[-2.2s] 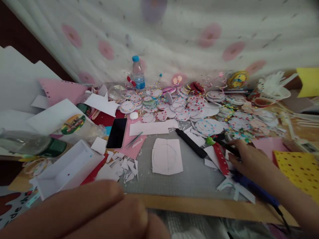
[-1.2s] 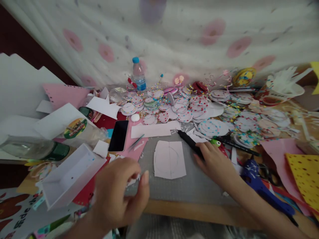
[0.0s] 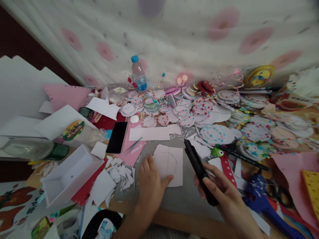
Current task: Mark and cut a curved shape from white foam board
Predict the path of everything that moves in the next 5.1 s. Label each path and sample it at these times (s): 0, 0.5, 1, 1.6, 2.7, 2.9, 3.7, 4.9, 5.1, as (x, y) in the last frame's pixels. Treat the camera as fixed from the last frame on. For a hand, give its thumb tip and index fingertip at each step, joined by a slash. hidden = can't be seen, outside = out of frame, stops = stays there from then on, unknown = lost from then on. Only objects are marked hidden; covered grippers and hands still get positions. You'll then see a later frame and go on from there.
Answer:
white foam board piece with drawn circle: (168, 165) (168, 164) (159, 158) (159, 159) (160, 158) (160, 158) (149, 163) (161, 162) (162, 162)
black utility knife: (201, 172) (210, 178) (213, 189) (188, 189) (173, 175) (170, 172) (188, 196) (189, 190) (184, 187)
left hand: (168, 173)/(152, 154) (166, 171)/(154, 156) (156, 164)/(156, 155) (154, 163)/(150, 173) (154, 164)/(153, 173) (153, 164)/(153, 172) (143, 161)/(141, 160) (157, 165)/(153, 169) (157, 165)/(154, 168)
right hand: (203, 176)/(197, 165) (213, 186)/(206, 174) (209, 203)/(209, 190) (189, 203)/(186, 175) (186, 202)/(175, 173) (185, 202)/(174, 173) (189, 202)/(181, 182) (194, 207)/(188, 177) (193, 209)/(184, 178)

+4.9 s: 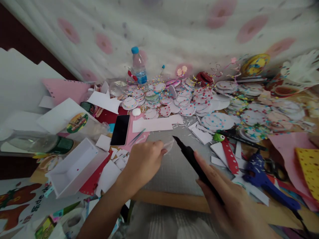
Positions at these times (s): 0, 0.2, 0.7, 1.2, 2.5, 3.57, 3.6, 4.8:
white foam board piece with drawn circle: (166, 147) (167, 147) (169, 146) (171, 145) (167, 145) (139, 201) (138, 205) (121, 221)
black utility knife: (196, 166) (191, 164) (186, 155) (186, 154) (179, 155) (189, 151) (186, 151) (159, 170)
thin white foam sliver: hidden hidden hidden hidden (172, 141) (184, 134) stops
left hand: (163, 149)/(159, 153) (163, 149)/(160, 153) (165, 149)/(164, 154) (166, 148)/(165, 152) (164, 147)/(159, 151) (132, 185)/(127, 190) (130, 189)/(124, 195) (111, 208)/(108, 201)
right hand: (202, 181)/(195, 153) (201, 182)/(191, 154) (206, 181)/(190, 152) (209, 184)/(189, 154) (201, 182)/(183, 152) (188, 160)/(188, 149) (185, 159)/(185, 148) (164, 176)/(158, 164)

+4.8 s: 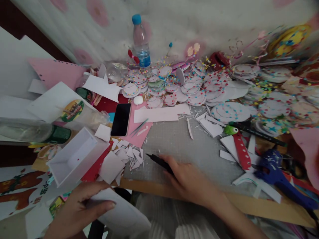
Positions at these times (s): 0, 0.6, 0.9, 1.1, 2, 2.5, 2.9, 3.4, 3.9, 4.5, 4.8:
white foam board piece with drawn circle: (122, 214) (159, 150) (169, 139) (172, 139) (176, 137) (176, 137) (176, 137) (175, 137) (171, 137) (156, 147) (157, 160)
black utility knife: (162, 163) (202, 154) (207, 156) (201, 155) (193, 149) (190, 151) (189, 153) (184, 155) (184, 156) (200, 172) (203, 162)
left hand: (111, 201)/(108, 193) (157, 136)/(154, 138) (170, 131)/(165, 131) (173, 133)/(168, 133) (174, 134)/(169, 137) (173, 134)/(169, 138) (174, 135)/(169, 139) (173, 133)/(169, 137) (171, 131)/(167, 132) (147, 133)/(144, 129) (143, 145)/(141, 144)
right hand: (167, 170)/(161, 157) (202, 165)/(198, 151) (208, 166)/(205, 162) (204, 164)/(198, 151) (200, 167)/(198, 141) (197, 168)/(196, 144) (195, 169)/(195, 146) (193, 173)/(188, 149) (194, 174)/(187, 150) (199, 168)/(192, 155) (195, 164)/(191, 151)

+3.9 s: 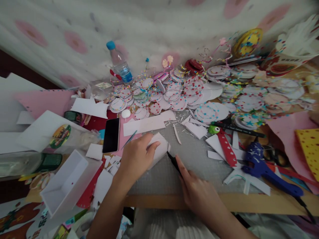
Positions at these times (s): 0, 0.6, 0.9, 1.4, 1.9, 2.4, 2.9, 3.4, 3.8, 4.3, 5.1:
white foam board piece with drawn circle: (157, 149) (142, 162) (144, 175) (150, 184) (160, 163) (114, 183) (149, 183) (164, 160) (136, 154) (160, 154) (160, 154)
black utility knife: (175, 163) (189, 179) (186, 170) (189, 169) (196, 166) (187, 162) (179, 164) (203, 158) (203, 161) (198, 165) (182, 160)
left hand: (156, 142)/(153, 144) (131, 150)/(130, 145) (129, 162)/(130, 160) (134, 163)/(135, 161) (143, 164)/(146, 155) (108, 173)/(107, 166) (145, 169)/(142, 162) (158, 161)/(159, 158) (133, 155)/(131, 156) (149, 161)/(151, 165) (151, 161)/(152, 164)
right hand: (187, 180)/(177, 157) (187, 176)/(181, 161) (178, 174)/(176, 160) (174, 180)/(178, 160) (184, 159)/(185, 156) (179, 160)/(179, 158) (167, 167)/(171, 160) (196, 154)/(197, 153) (198, 156)/(195, 156) (193, 173)/(193, 162) (192, 169)/(190, 171)

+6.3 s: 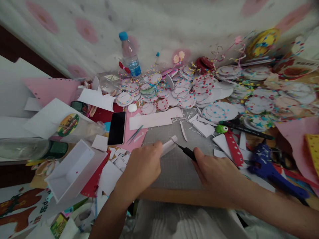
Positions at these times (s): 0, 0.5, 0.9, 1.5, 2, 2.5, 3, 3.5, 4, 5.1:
white foam board piece with drawn circle: (167, 147) (166, 147) (166, 147) (166, 148) (157, 159) (144, 167) (164, 186) (166, 185) (115, 178) (165, 171)
black utility knife: (188, 153) (187, 153) (186, 154) (183, 156) (189, 164) (194, 152) (185, 151) (185, 151) (185, 151) (197, 164)
long white foam offcut strip: (174, 139) (173, 136) (171, 136) (173, 139) (167, 143) (151, 141) (169, 155) (179, 150) hidden (130, 150)
left hand: (157, 153)/(158, 156) (156, 152)/(157, 155) (157, 151)/(156, 153) (158, 153)/(158, 155) (152, 156)/(148, 163) (138, 159)/(140, 155) (153, 175)/(151, 174) (155, 175)/(158, 170) (108, 174)/(111, 163) (150, 183)/(160, 178)
right hand: (199, 162)/(198, 160) (194, 162)/(194, 160) (191, 163)/(191, 161) (189, 165)/(189, 162) (192, 168)/(192, 169) (192, 157)/(194, 152) (179, 165)/(183, 180) (185, 154)/(188, 171) unknown

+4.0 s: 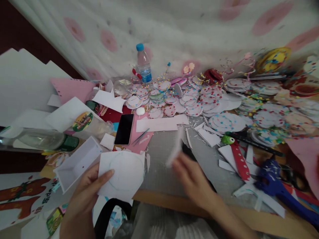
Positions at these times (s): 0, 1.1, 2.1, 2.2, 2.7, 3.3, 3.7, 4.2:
white foam board piece with drawn circle: (122, 175) (169, 174) (157, 168) (158, 168) (156, 167) (161, 165) (141, 168) (159, 190)
black utility knife: (192, 158) (202, 171) (187, 174) (185, 173) (179, 167) (184, 171) (190, 155) (188, 160)
left hand: (116, 170)/(118, 161) (154, 185)/(163, 182) (152, 173)/(151, 180) (153, 173)/(153, 179) (153, 173)/(153, 180) (155, 170)/(155, 178) (140, 165)/(141, 160) (150, 184)/(150, 175)

